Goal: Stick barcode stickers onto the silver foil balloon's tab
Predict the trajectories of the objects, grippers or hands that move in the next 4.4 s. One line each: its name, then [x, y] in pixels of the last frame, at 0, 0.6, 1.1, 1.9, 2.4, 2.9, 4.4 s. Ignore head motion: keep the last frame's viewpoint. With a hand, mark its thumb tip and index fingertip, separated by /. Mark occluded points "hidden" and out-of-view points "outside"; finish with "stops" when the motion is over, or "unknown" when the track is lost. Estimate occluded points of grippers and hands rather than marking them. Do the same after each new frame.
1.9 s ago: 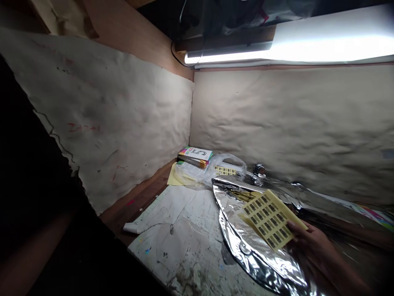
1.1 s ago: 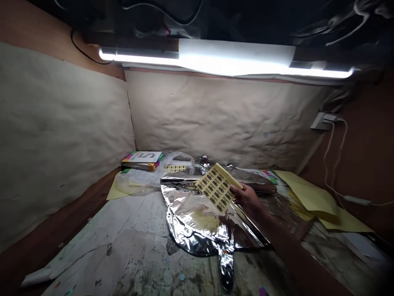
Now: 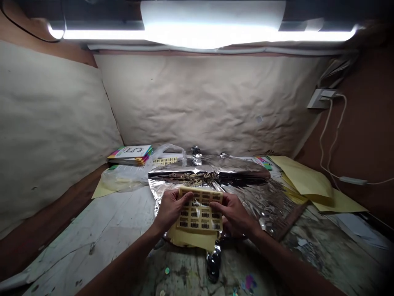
yellow barcode sticker sheet: [198, 215] [193, 222] [188, 218] [157, 248] [152, 256] [154, 280] [172, 228]
silver foil balloon: [212, 191] [212, 191] [212, 191] [212, 191] [212, 191] [195, 196] [198, 168]
left hand: [193, 194]/[193, 197] [197, 202]/[198, 201] [188, 193]/[187, 197] [172, 220]/[172, 223] [170, 228]/[176, 224] [170, 255]/[190, 223] [172, 199]/[175, 201]
right hand: [212, 201]/[209, 201] [215, 201]/[212, 195] [213, 205]/[210, 205] [210, 231]/[208, 228] [220, 243]/[208, 242] [212, 211]/[221, 219] [184, 199]/[182, 197]

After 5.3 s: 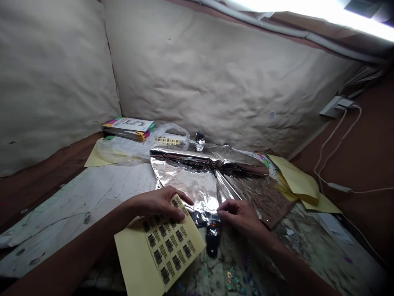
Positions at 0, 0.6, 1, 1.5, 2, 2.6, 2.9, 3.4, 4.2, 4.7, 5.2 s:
yellow barcode sticker sheet: [161, 245] [158, 247] [158, 248] [160, 259] [165, 261] [163, 265] [166, 267] [166, 257] [183, 212] [187, 216] [187, 218]
silver foil balloon: [209, 187] [209, 187] [213, 188] [205, 183] [206, 187] [204, 187] [202, 188] [200, 149] [209, 153] stops
left hand: [184, 219]/[191, 207] [181, 221]/[190, 203] [182, 224]/[192, 203] [184, 248]/[204, 207] [187, 247]/[206, 206] [186, 255]/[205, 212] [186, 256]/[205, 213] [186, 259]/[206, 214] [190, 187]/[189, 188] [191, 184]/[191, 192] [188, 183]/[187, 197]
right hand: [218, 213]/[218, 214] [225, 221]/[214, 217] [222, 215]/[219, 216] [218, 197]/[219, 200] [215, 212]/[220, 216] [213, 207]/[218, 210] [214, 203]/[217, 204] [209, 131]/[209, 132] [197, 192]/[194, 187] [200, 188]/[195, 187] [197, 190]/[193, 185]

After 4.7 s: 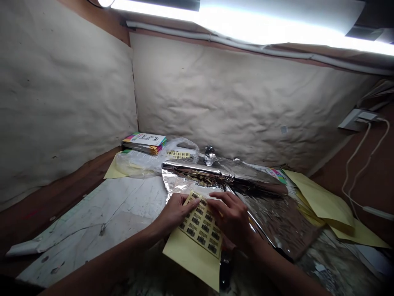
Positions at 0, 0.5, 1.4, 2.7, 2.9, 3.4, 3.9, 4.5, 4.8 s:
yellow barcode sticker sheet: [197, 235] [198, 237] [176, 258] [171, 292] [176, 288] [177, 275] [197, 248] [198, 228] [199, 229]
silver foil balloon: [222, 196] [222, 196] [222, 196] [222, 206] [220, 202] [211, 165] [214, 163] [218, 169] [218, 169]
left hand: [202, 200]/[202, 209] [198, 198]/[197, 213] [197, 213]/[187, 223] [201, 265]/[220, 242] [200, 272]/[220, 237] [198, 275]/[219, 241] [204, 220]/[208, 209] [196, 195]/[197, 198] [196, 194]/[196, 200]
right hand: [211, 205]/[206, 203] [207, 207]/[203, 201] [225, 215]/[228, 219] [233, 239]/[233, 241] [232, 222]/[232, 227] [227, 147]/[228, 150] [210, 157]/[211, 156] [202, 197]/[199, 194] [201, 196]/[199, 195]

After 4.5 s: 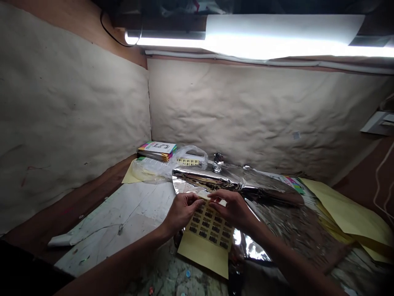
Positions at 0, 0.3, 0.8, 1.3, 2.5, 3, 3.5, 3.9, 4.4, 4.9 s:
yellow barcode sticker sheet: [207, 234] [208, 234] [209, 234] [206, 233] [205, 233] [205, 233] [206, 232] [206, 235] [213, 247] [183, 285]
left hand: [205, 200]/[206, 204] [205, 199]/[205, 205] [206, 202]/[207, 205] [205, 202]/[207, 206] [206, 204]/[207, 206] [206, 203]/[206, 207] [205, 204]/[205, 206] [205, 202]/[204, 212] [213, 213]/[212, 219] [207, 254]/[197, 258]
right hand: [211, 203]/[207, 200] [209, 202]/[208, 201] [209, 201]/[206, 198] [209, 201]/[207, 198] [210, 201]/[208, 200] [210, 201]/[210, 200] [211, 201]/[210, 202] [212, 201]/[211, 202] [226, 214]/[225, 215] [239, 246]/[243, 249]

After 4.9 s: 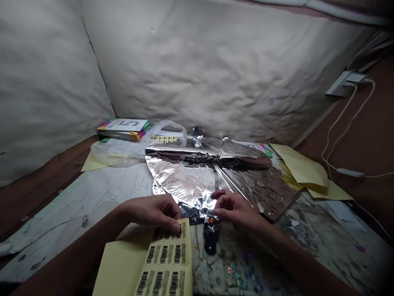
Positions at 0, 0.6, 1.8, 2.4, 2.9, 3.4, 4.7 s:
yellow barcode sticker sheet: [154, 263] [156, 264] [179, 260] [188, 263] [186, 270] [201, 246] [182, 221]
silver foil balloon: [208, 183] [208, 183] [202, 180] [207, 175] [201, 174] [197, 138] [203, 148]
left hand: [180, 229]/[171, 234] [181, 231]/[176, 236] [196, 233]/[193, 231] [203, 242]/[198, 239] [200, 258]/[194, 255] [194, 256]/[192, 255] [186, 188]/[187, 181]
right hand: [214, 212]/[218, 214] [221, 217]/[209, 210] [214, 196]/[218, 196] [220, 187]/[223, 193] [220, 177]/[225, 184] [197, 121]/[200, 121] [197, 191]/[203, 197]

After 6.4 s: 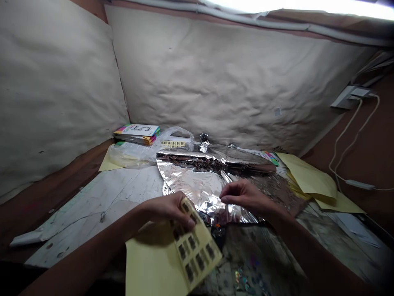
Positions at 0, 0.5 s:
yellow barcode sticker sheet: [172, 250] [175, 267]
left hand: [194, 228]/[200, 223] [194, 269]/[216, 230]
right hand: [220, 201]/[221, 201] [218, 215]/[218, 216]

